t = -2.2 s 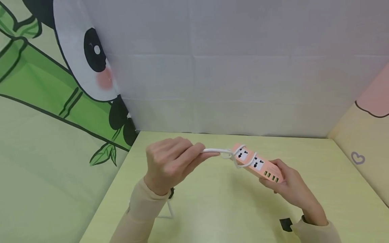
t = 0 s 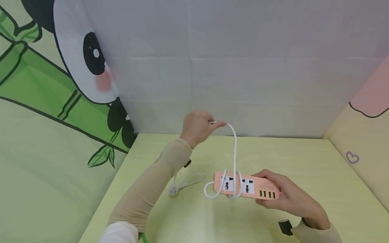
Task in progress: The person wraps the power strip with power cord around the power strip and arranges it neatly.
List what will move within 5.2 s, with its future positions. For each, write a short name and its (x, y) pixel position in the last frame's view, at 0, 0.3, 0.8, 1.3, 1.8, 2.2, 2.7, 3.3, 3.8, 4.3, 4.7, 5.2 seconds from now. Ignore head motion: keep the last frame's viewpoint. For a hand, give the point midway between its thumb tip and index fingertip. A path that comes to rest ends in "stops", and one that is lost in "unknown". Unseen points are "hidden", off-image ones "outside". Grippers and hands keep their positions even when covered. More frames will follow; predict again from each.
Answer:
pink power strip with white cord: (247, 186) (250, 185) (261, 175) (271, 158) (274, 149) (273, 149) (274, 149) (272, 151) (278, 151) (285, 150) (265, 157) (253, 170)
left hand: (214, 128) (215, 139) (215, 156) (214, 176) (219, 185) (223, 181) (218, 177) (211, 177) (205, 185) (197, 187) (199, 178) (212, 136)
right hand: (248, 190) (252, 189) (261, 183) (269, 169) (271, 161) (271, 161) (270, 160) (269, 162) (274, 163) (282, 161) (265, 165) (254, 178)

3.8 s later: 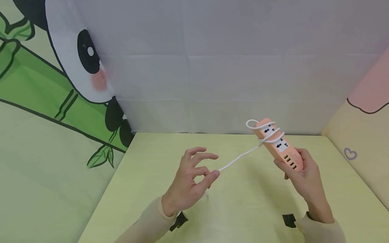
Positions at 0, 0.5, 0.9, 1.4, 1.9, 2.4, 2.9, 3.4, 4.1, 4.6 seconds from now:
pink power strip with white cord: (278, 144) (285, 143) (265, 150) (255, 163) (253, 174) (254, 180) (256, 178) (262, 164) (267, 139) (278, 128)
left hand: (207, 180) (200, 183) (202, 173) (214, 130) (223, 118) (225, 128) (222, 150) (223, 166) (233, 165) (236, 164)
right hand: (274, 156) (281, 154) (265, 159) (255, 172) (253, 181) (254, 185) (258, 183) (261, 172) (266, 149) (275, 139)

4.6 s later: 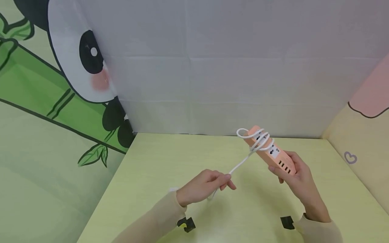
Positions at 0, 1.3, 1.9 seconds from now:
pink power strip with white cord: (271, 151) (283, 142) (276, 152)
left hand: (221, 184) (226, 198) (207, 201)
right hand: (268, 161) (279, 153) (274, 162)

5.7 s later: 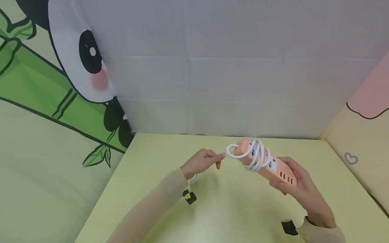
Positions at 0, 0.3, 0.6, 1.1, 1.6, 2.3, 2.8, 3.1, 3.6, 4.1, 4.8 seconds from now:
pink power strip with white cord: (266, 163) (268, 159) (267, 156) (270, 154) (271, 148) (276, 142) (276, 142) (276, 144) (271, 145) (281, 142) (280, 142)
left hand: (216, 162) (216, 173) (215, 179) (215, 188) (215, 184) (217, 176) (210, 172) (207, 168) (210, 161) (205, 167) (205, 174)
right hand: (266, 171) (265, 170) (263, 167) (267, 163) (268, 158) (271, 152) (271, 152) (271, 154) (267, 154) (277, 151) (276, 151)

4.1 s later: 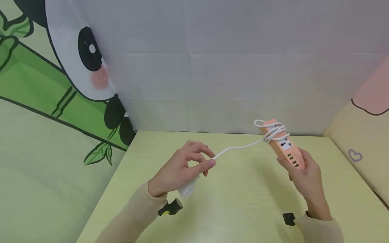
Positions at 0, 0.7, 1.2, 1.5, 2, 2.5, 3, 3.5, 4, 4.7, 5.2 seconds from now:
pink power strip with white cord: (283, 144) (282, 144) (278, 145) (277, 146) (274, 147) (273, 148) (272, 146) (266, 148) (262, 150) (257, 154) (253, 161)
left hand: (203, 169) (203, 177) (203, 178) (204, 177) (206, 173) (211, 166) (217, 152) (221, 141) (223, 133) (225, 120) (223, 118)
right hand: (279, 153) (278, 152) (275, 154) (273, 154) (271, 155) (269, 156) (268, 154) (262, 156) (259, 158) (254, 162) (251, 168)

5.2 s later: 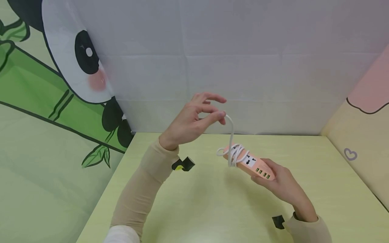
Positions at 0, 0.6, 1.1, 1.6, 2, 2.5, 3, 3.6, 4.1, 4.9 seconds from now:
pink power strip with white cord: (249, 162) (243, 168) (242, 170) (241, 172) (242, 175) (243, 174) (244, 174) (248, 167) (252, 162) (252, 158)
left hand: (218, 120) (215, 115) (216, 112) (218, 113) (220, 117) (220, 122) (221, 132) (222, 147) (219, 156) (219, 166)
right hand: (248, 169) (243, 175) (241, 177) (240, 179) (240, 181) (243, 179) (244, 179) (248, 174) (250, 169) (250, 164)

